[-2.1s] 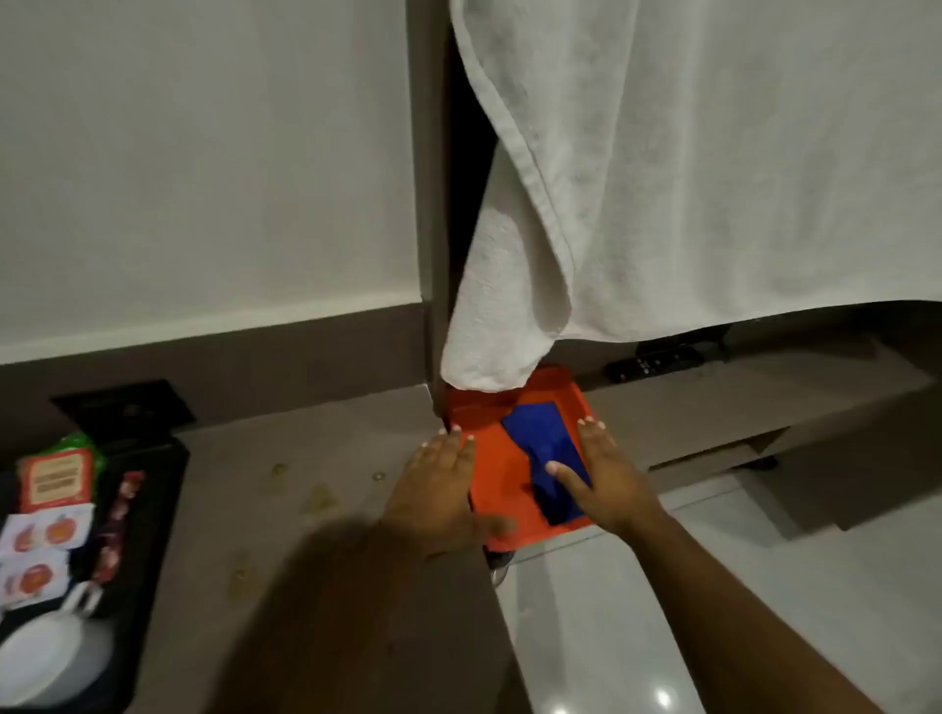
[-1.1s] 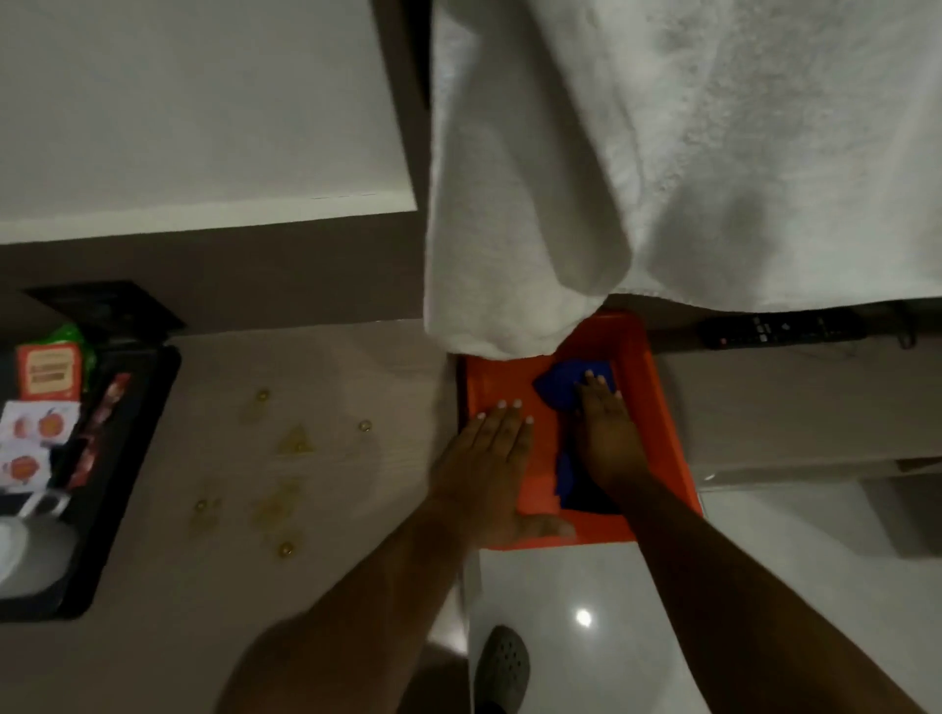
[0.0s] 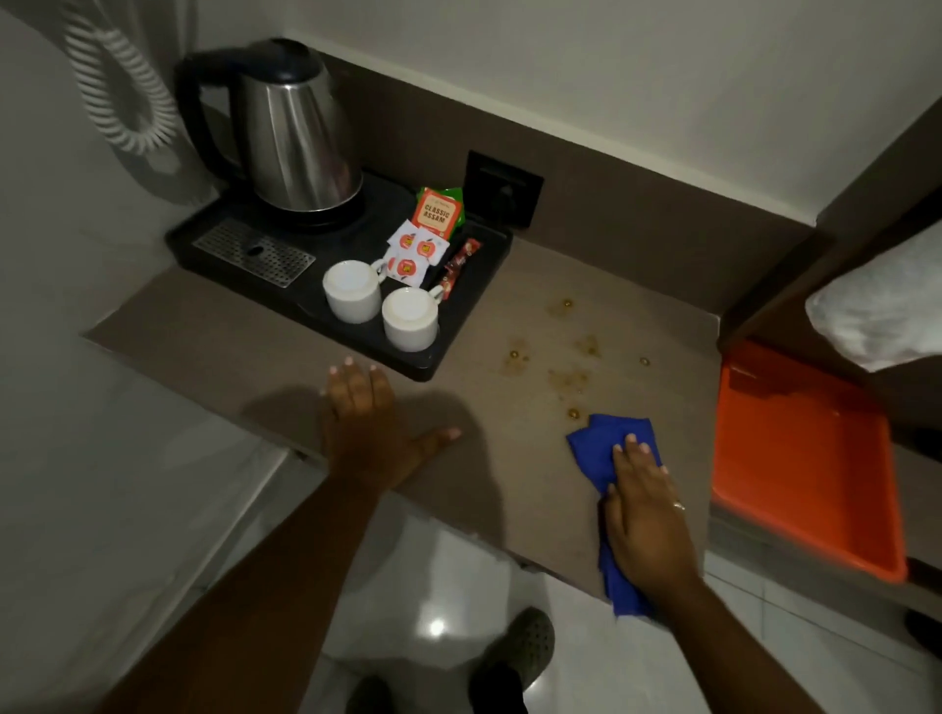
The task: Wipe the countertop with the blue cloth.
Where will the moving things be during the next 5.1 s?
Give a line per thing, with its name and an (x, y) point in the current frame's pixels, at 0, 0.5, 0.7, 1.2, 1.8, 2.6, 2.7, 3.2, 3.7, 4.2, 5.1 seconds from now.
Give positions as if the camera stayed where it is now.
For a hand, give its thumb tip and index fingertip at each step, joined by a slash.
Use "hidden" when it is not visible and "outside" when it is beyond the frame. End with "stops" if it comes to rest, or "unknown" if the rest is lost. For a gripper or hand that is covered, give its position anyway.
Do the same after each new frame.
blue cloth: (618, 501) (611, 509) (636, 463) (650, 461) (612, 454) (642, 380) (613, 376) (654, 373) (636, 340) (609, 330) (526, 367)
right hand: (609, 490)/(618, 448) (598, 496)/(610, 449) (619, 440)/(646, 409) (636, 442)/(656, 409) (602, 434)/(620, 398) (624, 360)/(652, 339) (594, 357)/(618, 333) (636, 353)/(661, 332) (619, 322)/(637, 301) (596, 315)/(605, 290) (514, 358)/(515, 324)

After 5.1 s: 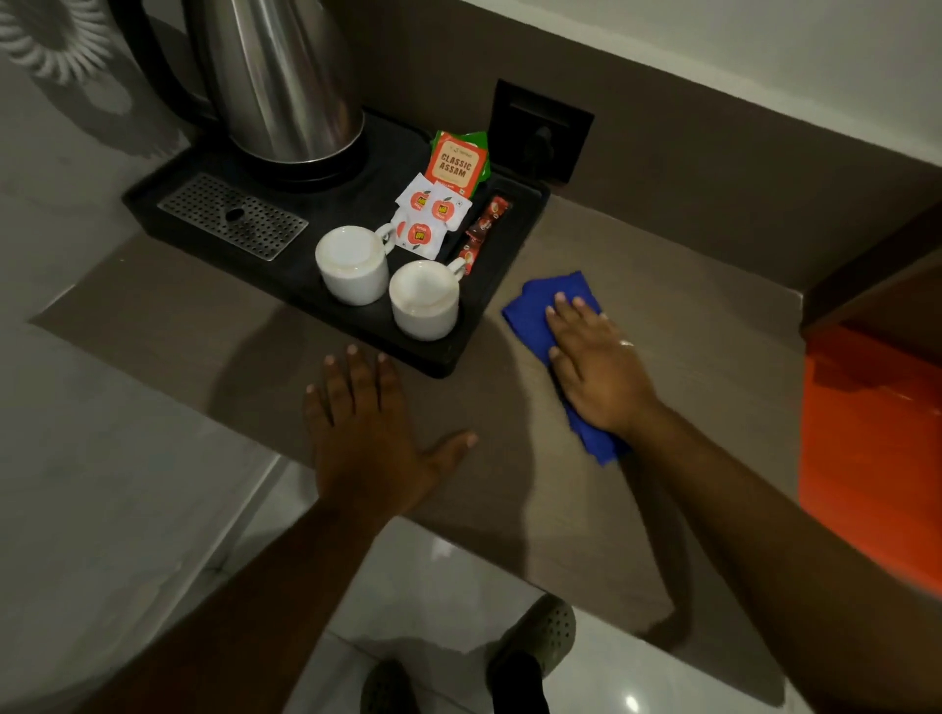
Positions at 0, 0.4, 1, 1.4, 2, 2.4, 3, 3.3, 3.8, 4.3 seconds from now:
blue cloth: (568, 361) (593, 342) (576, 374) (698, 479) (576, 512) (678, 477) (732, 523) (569, 420) (711, 413) (552, 329)
left hand: (471, 432)/(379, 357) (447, 436)/(372, 352) (447, 436)/(355, 350) (445, 438)/(344, 358) (441, 435)/(341, 354) stops
right hand: (552, 348)/(552, 305) (572, 318)/(601, 287) (551, 351)/(585, 315) (677, 459)/(695, 411) (554, 501)/(567, 439) (660, 448)/(718, 437) (715, 489)/(758, 461) (541, 393)/(580, 355) (698, 389)/(744, 372) (537, 320)/(548, 279)

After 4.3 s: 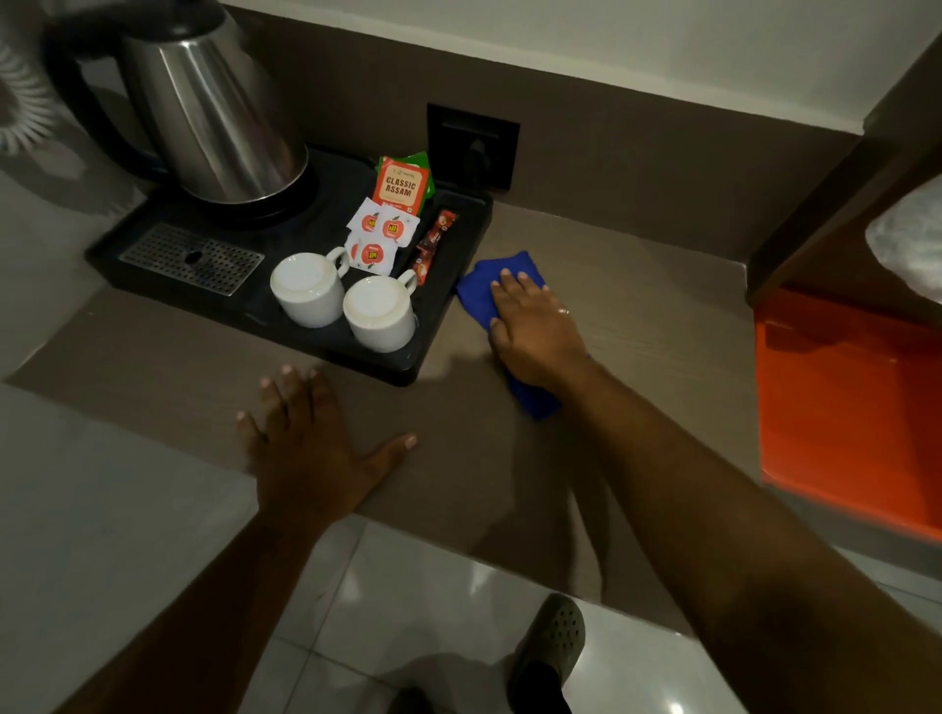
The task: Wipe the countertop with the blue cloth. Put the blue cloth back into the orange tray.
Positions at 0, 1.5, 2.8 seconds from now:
blue cloth: (509, 327) (605, 415) (910, 431)
left hand: (410, 435)/(313, 378) (426, 415)/(313, 374) (880, 412)/(840, 330)
right hand: (493, 319)/(500, 280) (575, 395)/(607, 355) (929, 396)/(915, 370)

